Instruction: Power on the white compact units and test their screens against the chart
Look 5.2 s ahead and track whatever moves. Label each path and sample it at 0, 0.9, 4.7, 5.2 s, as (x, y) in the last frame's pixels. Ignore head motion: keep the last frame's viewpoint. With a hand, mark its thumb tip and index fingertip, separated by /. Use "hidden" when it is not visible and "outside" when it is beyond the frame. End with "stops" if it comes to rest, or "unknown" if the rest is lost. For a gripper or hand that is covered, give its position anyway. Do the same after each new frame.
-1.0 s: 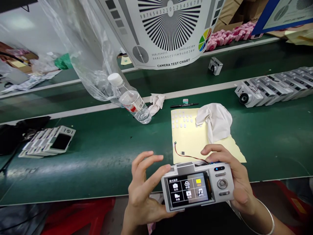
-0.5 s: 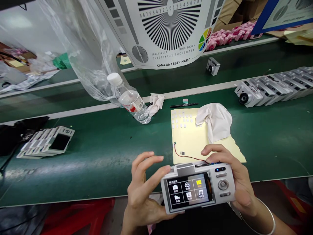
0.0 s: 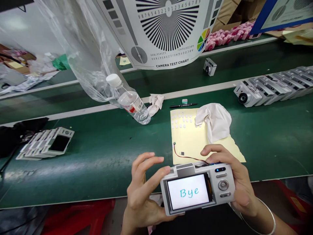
white compact camera: (198, 189) (189, 165) (167, 82) (167, 82)
white compact camera: (246, 95) (246, 95) (244, 88) (236, 91)
left hand: (184, 204)/(169, 171) (176, 173)/(169, 156) unknown
right hand: (247, 211)/(207, 164) (193, 162)/(195, 146) (237, 96)/(242, 90) (232, 95)/(237, 90)

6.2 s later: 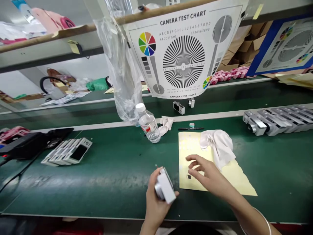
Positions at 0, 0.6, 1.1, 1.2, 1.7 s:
white compact camera: (165, 185) (152, 207) (168, 197) (169, 189) (169, 184)
small black memory card: (189, 176) (188, 178) (190, 189) (192, 186) (197, 190)
left hand: (172, 189)/(159, 170) outside/(138, 183) (174, 232)/(155, 177) (174, 218)/(153, 172) (168, 203)/(153, 174)
right hand: (189, 172)/(184, 163) (190, 177)/(191, 180) (191, 192)/(192, 193) (190, 187)/(192, 189) (196, 187)/(201, 192)

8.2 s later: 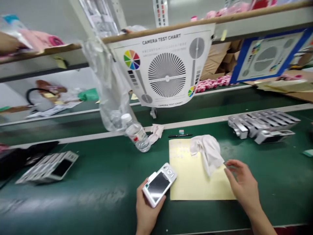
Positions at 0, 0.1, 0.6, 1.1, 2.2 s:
white compact camera: (159, 185) (161, 189) (162, 194) (163, 193) (170, 205)
left hand: (163, 192)/(147, 180) (164, 198)/(149, 183) (156, 215)/(152, 187) (156, 211)/(153, 187) (166, 231)/(153, 193)
right hand: (225, 168)/(227, 162) (204, 178)/(205, 167) (174, 199)/(173, 175) (176, 194)/(174, 174) (177, 197)/(179, 173)

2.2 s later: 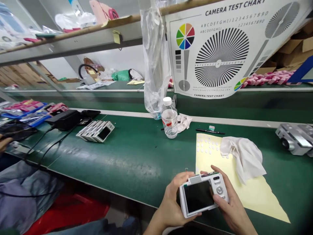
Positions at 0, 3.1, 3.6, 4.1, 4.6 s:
white compact camera: (204, 194) (211, 187) (209, 185) stops
left hand: (199, 215)/(189, 178) (202, 234)/(187, 172) (199, 198)/(191, 168) (199, 200)/(190, 169) (200, 201)/(191, 169)
right hand: (214, 190)/(211, 167) (232, 175)/(219, 176) (223, 179)/(215, 172) (221, 185)/(214, 170) (220, 186)/(214, 170)

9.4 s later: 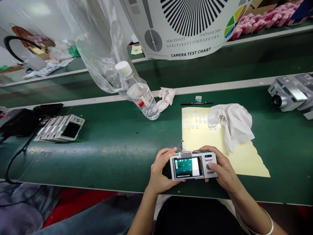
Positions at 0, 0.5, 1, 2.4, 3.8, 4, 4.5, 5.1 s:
white compact camera: (194, 166) (194, 166) (194, 167) (194, 166) (194, 166) (193, 167) (198, 179) (193, 192)
left hand: (187, 182)/(177, 153) (188, 181)/(177, 153) (188, 182)/(178, 154) (186, 178)/(177, 152) (187, 181)/(174, 150) (188, 178)/(184, 151) (183, 196)/(198, 151) outside/(153, 161)
right hand: (205, 160)/(200, 151) (205, 160)/(200, 149) (203, 158)/(199, 151) (207, 159)/(199, 148) (205, 157)/(199, 148) (203, 158)/(197, 150) (200, 162)/(191, 160) (208, 170)/(196, 166)

